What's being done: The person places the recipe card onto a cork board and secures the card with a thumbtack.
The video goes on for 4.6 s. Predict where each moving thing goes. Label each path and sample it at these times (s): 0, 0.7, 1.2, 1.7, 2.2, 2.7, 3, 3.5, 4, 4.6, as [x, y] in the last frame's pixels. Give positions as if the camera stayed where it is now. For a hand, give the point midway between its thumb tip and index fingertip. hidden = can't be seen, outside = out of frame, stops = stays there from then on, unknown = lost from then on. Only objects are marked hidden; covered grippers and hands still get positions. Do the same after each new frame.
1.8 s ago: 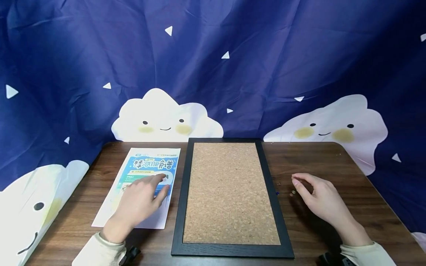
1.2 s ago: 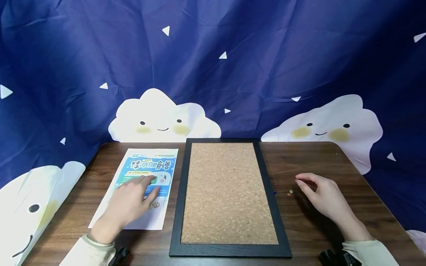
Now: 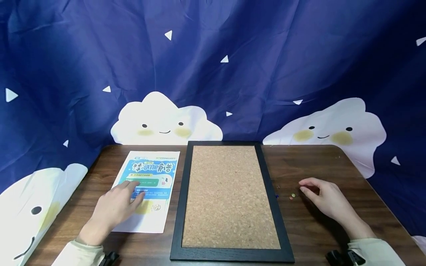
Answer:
left hand: [147, 189] [139, 193] [132, 193] [131, 193] [128, 191] [127, 191] [126, 191] [125, 191] [121, 191] [115, 189]
right hand: [304, 186] [303, 188] [302, 189] [299, 191] [298, 192] [297, 194] [297, 194] [298, 196] [298, 196] [302, 194]

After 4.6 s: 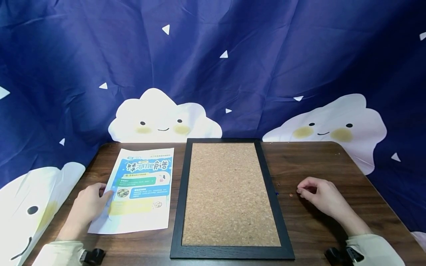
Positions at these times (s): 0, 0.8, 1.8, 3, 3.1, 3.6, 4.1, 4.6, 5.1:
colorful printed recipe card: [138, 188] [137, 188] [135, 184] [142, 181] [143, 181] [154, 181] [165, 181] [177, 181] [191, 182]
left hand: [113, 188] [109, 187] [105, 185] [115, 184] [116, 185] [127, 186] [139, 186] [152, 185] [166, 186]
right hand: [302, 191] [301, 191] [300, 190] [300, 186] [299, 186] [295, 184] [291, 182] [287, 180] [283, 179]

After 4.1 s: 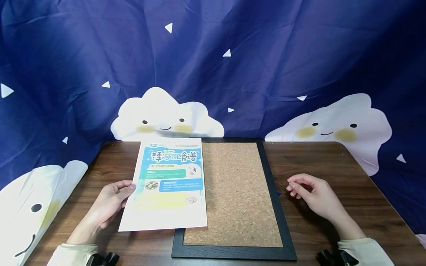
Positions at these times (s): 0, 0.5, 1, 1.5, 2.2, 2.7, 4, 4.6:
colorful printed recipe card: [167, 180] [179, 180] [193, 181] [206, 183] [219, 184] [225, 185] stops
left hand: [141, 185] [154, 184] [168, 185] [181, 186] [194, 187] [201, 187] stops
right hand: [294, 183] [289, 180] [286, 180] [283, 180] [275, 178] [271, 179] [265, 178] [260, 177]

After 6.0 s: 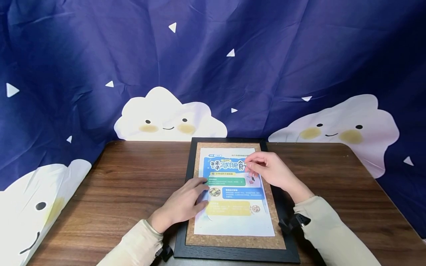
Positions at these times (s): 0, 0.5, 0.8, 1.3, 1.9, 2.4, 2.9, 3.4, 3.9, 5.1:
right hand: [251, 164] [240, 160] [235, 159] [230, 152] [223, 147] [214, 149] [210, 149] stops

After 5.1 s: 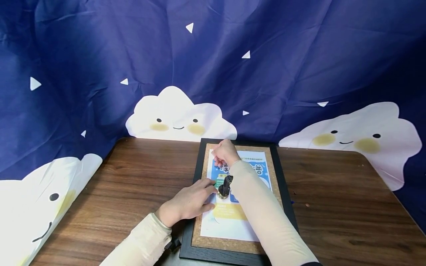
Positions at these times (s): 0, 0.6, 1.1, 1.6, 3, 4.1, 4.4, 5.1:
right hand: [218, 153] [222, 155] [226, 161] [230, 163] [251, 174] [273, 177] [282, 177] [296, 179]

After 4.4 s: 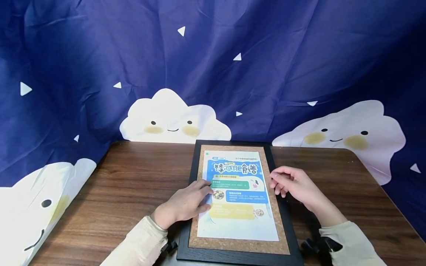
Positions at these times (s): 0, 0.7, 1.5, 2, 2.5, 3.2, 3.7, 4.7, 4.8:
small dark thumbtack: hidden hidden [287, 190] [287, 189] [286, 189] [282, 176] [273, 166] [259, 155] [259, 155]
right hand: [275, 176] [290, 177] [293, 188] [291, 189] [291, 189] [288, 176] [279, 166] [264, 156] [264, 156]

